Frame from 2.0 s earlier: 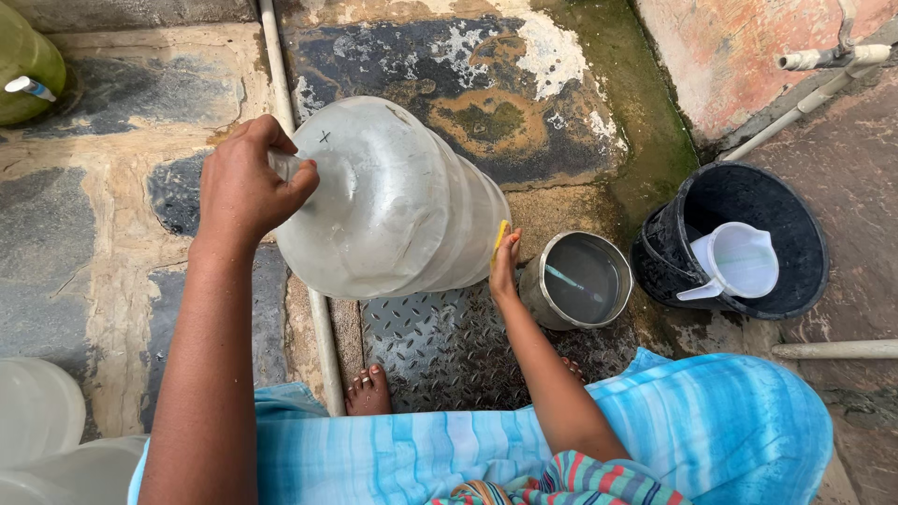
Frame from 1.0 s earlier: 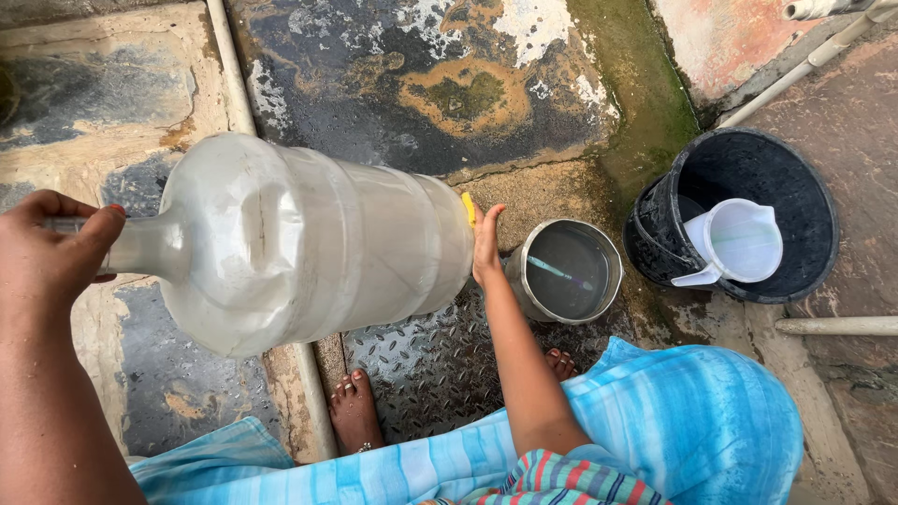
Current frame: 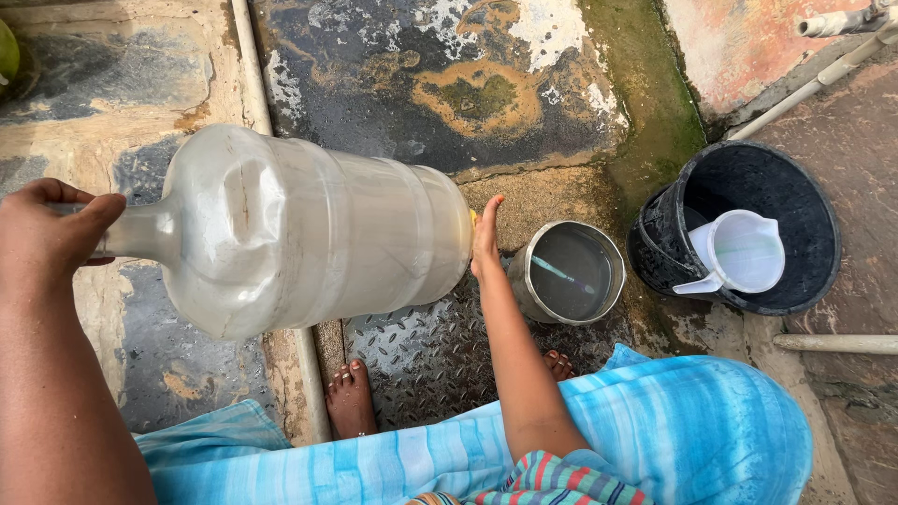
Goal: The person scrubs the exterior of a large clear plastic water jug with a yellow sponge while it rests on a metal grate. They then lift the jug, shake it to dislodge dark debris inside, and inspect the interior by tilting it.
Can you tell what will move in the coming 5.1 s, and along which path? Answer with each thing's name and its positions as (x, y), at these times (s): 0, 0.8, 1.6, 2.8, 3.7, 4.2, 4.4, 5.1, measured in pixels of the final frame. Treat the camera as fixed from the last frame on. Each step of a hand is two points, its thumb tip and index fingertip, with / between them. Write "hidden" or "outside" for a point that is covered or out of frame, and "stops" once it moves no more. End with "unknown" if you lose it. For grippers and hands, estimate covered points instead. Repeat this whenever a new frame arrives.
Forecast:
large clear plastic water jug: (302, 233) (299, 220) (304, 219) (300, 239) (294, 251) (313, 217) (314, 205) (310, 202)
yellow sponge: (473, 217) (474, 240) (342, 236) (288, 318) (297, 220) (339, 260) (457, 206) (442, 175)
left hand: (118, 204)/(89, 208) (126, 175)/(88, 189) (161, 188)/(77, 180) (171, 184)/(132, 176) (179, 192)/(139, 182) (171, 178)/(135, 169) (165, 170)/(137, 167) (139, 169)/(119, 171)
right hand: (503, 203)/(476, 213) (498, 229)/(465, 233) (331, 304)/(352, 220) (255, 406)/(298, 311) (275, 308)/(297, 205) (326, 332)/(355, 242) (452, 223)/(462, 186) (446, 194)/(445, 162)

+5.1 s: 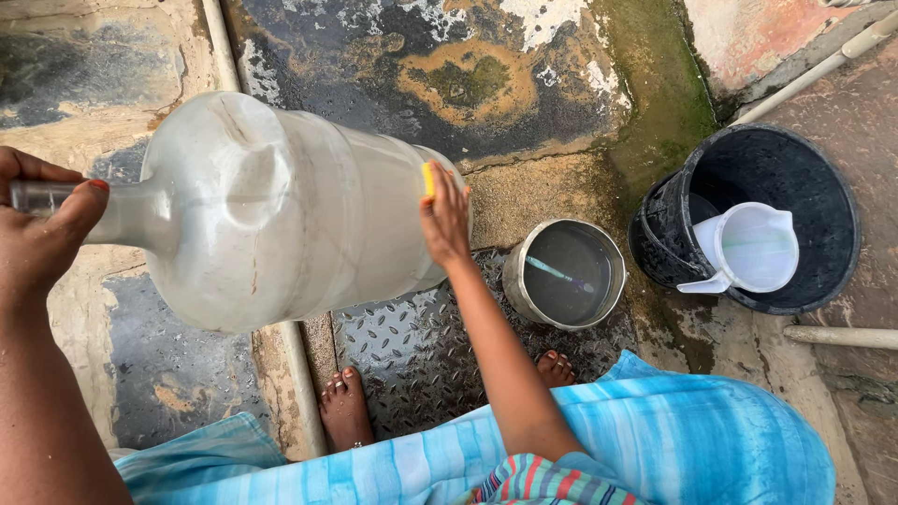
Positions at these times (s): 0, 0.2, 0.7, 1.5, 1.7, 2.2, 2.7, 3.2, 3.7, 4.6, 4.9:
large clear plastic water jug: (288, 215) (289, 207) (299, 229) (290, 221) (300, 219) (299, 223) (289, 225) (289, 247) (276, 278) (270, 291) (275, 276)
yellow sponge: (428, 180) (473, 227) (330, 219) (363, 219) (353, 235) (562, 255) (603, 225) (274, 276) (428, 232) (184, 349) (291, 315)
left hand: (94, 191)/(71, 195) (89, 179)/(63, 177) (93, 190)/(65, 189) (82, 192)/(56, 194) (91, 188)/(62, 191) (97, 185)/(67, 188) (95, 177)/(56, 197) (85, 197)/(35, 222) (125, 239)/(75, 230) (139, 233)/(92, 221) (140, 229)/(96, 222)
right hand: (431, 203)/(432, 164) (507, 212)/(454, 223) (336, 296)/(340, 206) (355, 272)/(379, 213) (341, 297)/(364, 225) (561, 262)/(568, 258) (611, 219)/(607, 230) (257, 338)/(281, 260) (441, 237)/(440, 207) (156, 437)/(144, 361) (277, 406)/(259, 347)

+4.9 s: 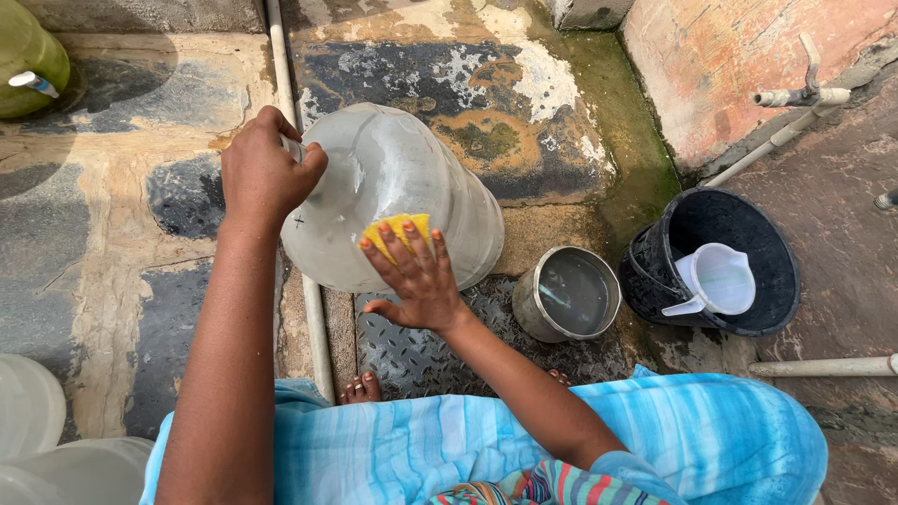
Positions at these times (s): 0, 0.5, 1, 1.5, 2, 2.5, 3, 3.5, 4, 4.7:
large clear plastic water jug: (390, 201) (391, 186) (370, 198) (355, 193) (368, 205) (377, 200) (373, 191) (384, 197) (384, 212) (388, 232)
yellow sponge: (396, 231) (453, 193) (468, 194) (480, 195) (497, 217) (452, 196) (399, 207) (462, 194) (416, 173) (371, 226)
left hand: (316, 149)/(290, 140) (305, 141)/(286, 134) (252, 151)/(236, 150) (226, 149)/(216, 150) (246, 143)/(216, 152) (273, 152)/(234, 145) (266, 146)/(239, 142) (277, 152)/(253, 146) (289, 155)/(264, 152) (319, 143)/(308, 151)
right hand: (367, 310)/(372, 250) (445, 255)/(452, 196) (509, 205)/(506, 212) (470, 206)/(486, 189) (508, 210)/(486, 215) (443, 224)/(456, 192) (394, 263)/(401, 210) (465, 211)/(470, 188) (394, 216)/(423, 160) (330, 332)/(350, 236)

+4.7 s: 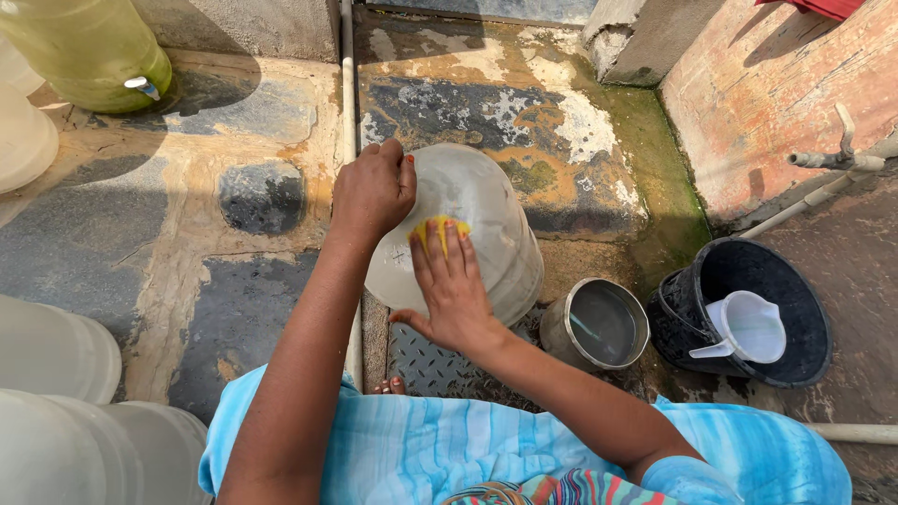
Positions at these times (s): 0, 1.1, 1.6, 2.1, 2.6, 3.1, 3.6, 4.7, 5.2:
large clear plastic water jug: (452, 238) (457, 257) (457, 216) (363, 236) (356, 243) (371, 230) (369, 226) (374, 216) (365, 221)
yellow sponge: (438, 231) (451, 163) (500, 186) (519, 244) (473, 241) (476, 225) (472, 273) hidden (488, 247)
left hand: (407, 156)/(396, 162) (426, 168)/(417, 167) (375, 159)/(369, 161) (206, 170)/(205, 173) (442, 219)/(427, 199) (454, 216)/(440, 197) (448, 191)/(433, 184) stops
right hand: (389, 319)/(418, 237) (422, 249)/(444, 159) (483, 207)/(506, 177) (505, 239)/(501, 239) (452, 252)/(483, 233) (482, 238)/(477, 220) (491, 273)/(465, 272) (466, 280)/(461, 275) (487, 252)/(486, 245)

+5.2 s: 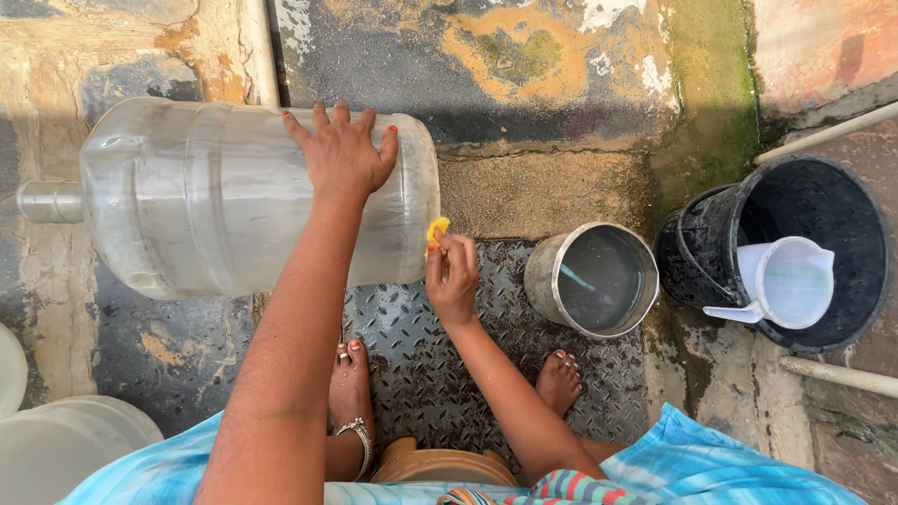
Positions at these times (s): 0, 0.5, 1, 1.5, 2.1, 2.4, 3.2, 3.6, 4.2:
large clear plastic water jug: (255, 199) (256, 202) (271, 260) (339, 274) (339, 271) (380, 248) (390, 229) (385, 204) (394, 251)
yellow sponge: (438, 230) (442, 207) (406, 232) (497, 197) (388, 228) (428, 219) (323, 270) (546, 199) (294, 257)
left hand: (388, 133)/(367, 116) (386, 138)/(369, 117) (247, 178)/(216, 147) (246, 249)/(179, 230) (232, 233)/(175, 218) (274, 216)/(228, 201) (278, 205)/(249, 187) (264, 217)/(230, 193) (274, 224)/(241, 203)
right hand: (435, 239)/(435, 227) (438, 220)/(443, 216) (388, 276)/(404, 239) (466, 226)/(505, 188) (352, 271)/(372, 212) (362, 267)/(406, 210) (312, 346)/(314, 284) (543, 199)/(534, 203) (284, 305)/(276, 261)

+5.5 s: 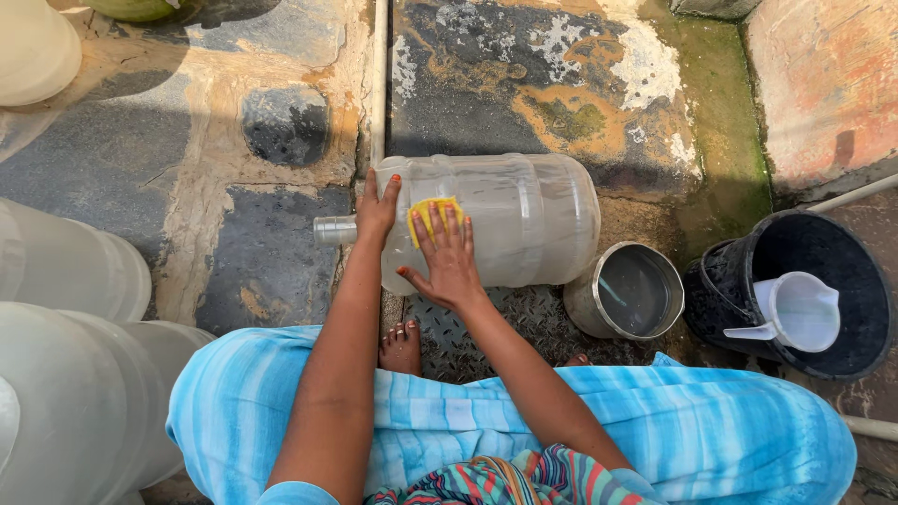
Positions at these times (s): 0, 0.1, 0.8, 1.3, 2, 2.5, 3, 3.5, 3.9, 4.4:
yellow sponge: (434, 215) (428, 228) (600, 206) (438, 190) (406, 176) (546, 195) (427, 233) (594, 224) (512, 185) (574, 184)
left hand: (399, 183)/(370, 172) (394, 181)/(367, 172) (404, 194)/(361, 191) (396, 195)/(363, 187) (384, 192)/(361, 185) (378, 188)/(364, 184) (380, 182)/(364, 181) (394, 199)/(366, 183) (392, 193)/(375, 174) (390, 186)/(377, 170)
right hand: (404, 268)/(421, 215) (419, 274)/(432, 225) (575, 204)/(600, 207) (437, 205)/(436, 190) (396, 193)/(392, 172) (533, 210)/(544, 185) (423, 259)/(417, 229) (594, 221)/(586, 226) (487, 198)/(510, 172) (547, 194)/(576, 172)

